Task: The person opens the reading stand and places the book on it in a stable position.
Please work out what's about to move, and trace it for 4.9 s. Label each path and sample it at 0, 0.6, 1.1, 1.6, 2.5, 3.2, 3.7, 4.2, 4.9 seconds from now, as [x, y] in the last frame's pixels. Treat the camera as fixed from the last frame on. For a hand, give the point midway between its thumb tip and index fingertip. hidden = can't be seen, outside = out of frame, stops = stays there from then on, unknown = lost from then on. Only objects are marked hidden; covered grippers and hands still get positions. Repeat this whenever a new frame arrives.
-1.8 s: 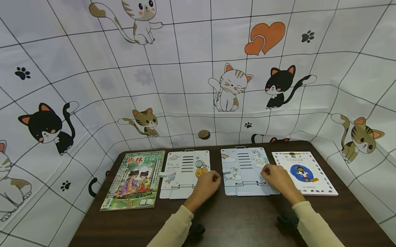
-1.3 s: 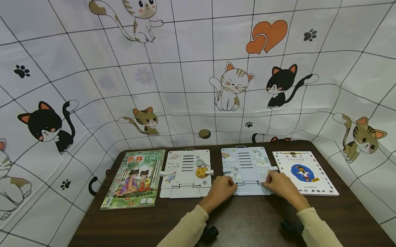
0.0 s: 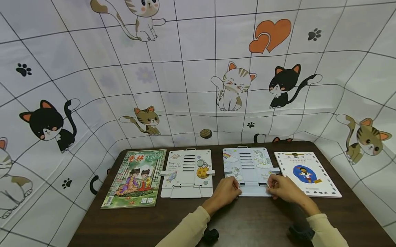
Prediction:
light blue unicorn reading stand: [249, 172] [249, 172] [249, 172] [249, 171] [249, 171] [250, 167] [249, 162] [248, 161] [245, 162]
left hand: [236, 188] [237, 189] [236, 183] [222, 165] [222, 166] [223, 161] [222, 156] [221, 154] [219, 150]
right hand: [264, 189] [264, 190] [264, 186] [269, 160] [269, 162] [271, 157] [272, 157] [272, 161] [269, 167]

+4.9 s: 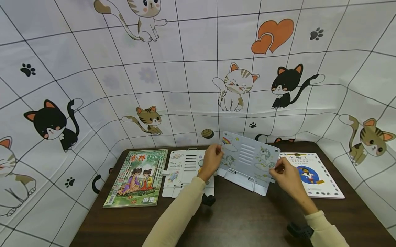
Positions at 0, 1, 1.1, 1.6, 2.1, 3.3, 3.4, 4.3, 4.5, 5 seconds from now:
light blue unicorn reading stand: [247, 163] [240, 166] [239, 167] [236, 167] [235, 167] [237, 168] [237, 168] [237, 167] [238, 167] [241, 166]
left hand: [221, 150] [224, 145] [224, 144] [224, 142] [223, 147] [238, 167] [238, 167] [238, 167] [237, 167] [231, 163]
right hand: [270, 168] [253, 181] [249, 182] [237, 184] [235, 183] [242, 148] [238, 141] [229, 128] [233, 127] [247, 127]

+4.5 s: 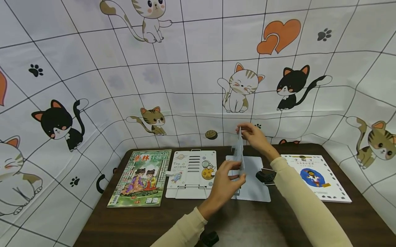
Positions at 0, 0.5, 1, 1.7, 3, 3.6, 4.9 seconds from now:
light blue unicorn reading stand: [242, 169] [246, 168] [246, 166] [247, 167] [247, 168] [248, 168] [251, 168]
left hand: [242, 169] [235, 165] [226, 158] [222, 154] [224, 154] [224, 155] [228, 153]
right hand: [237, 129] [252, 128] [260, 131] [270, 138] [264, 207] [264, 226] [257, 181]

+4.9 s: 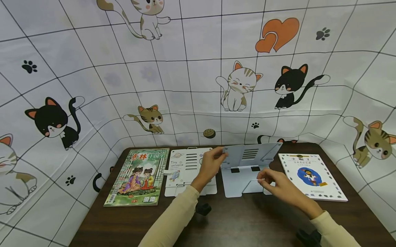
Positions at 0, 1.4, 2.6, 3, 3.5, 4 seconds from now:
left hand: [226, 152] [227, 162] [227, 162] [227, 163] [224, 165] [237, 181]
right hand: [255, 180] [254, 176] [254, 178] [267, 167] [278, 156] [268, 144]

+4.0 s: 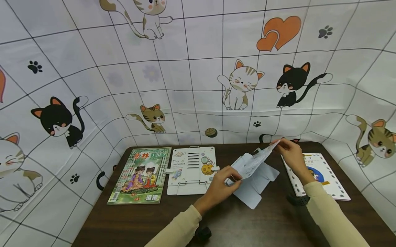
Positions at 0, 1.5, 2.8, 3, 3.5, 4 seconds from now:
light blue unicorn reading stand: [254, 170] [252, 173] [257, 172] [259, 171] [255, 164] [248, 156]
left hand: [239, 179] [250, 147] [251, 139] [247, 139] [234, 139] [223, 141]
right hand: [270, 143] [256, 189] [269, 185] [278, 180] [284, 155] [271, 137]

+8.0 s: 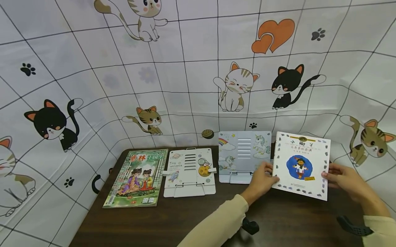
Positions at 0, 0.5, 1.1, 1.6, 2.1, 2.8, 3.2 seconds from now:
white book with blue circle on cover: [301, 165] [281, 150] [260, 138] [249, 136] [247, 143] [244, 154] [244, 154]
left hand: [273, 173] [257, 154] [239, 144] [227, 141] [226, 147] [222, 153] [221, 154]
right hand: [318, 167] [298, 153] [277, 140] [265, 139] [263, 146] [261, 155] [262, 154]

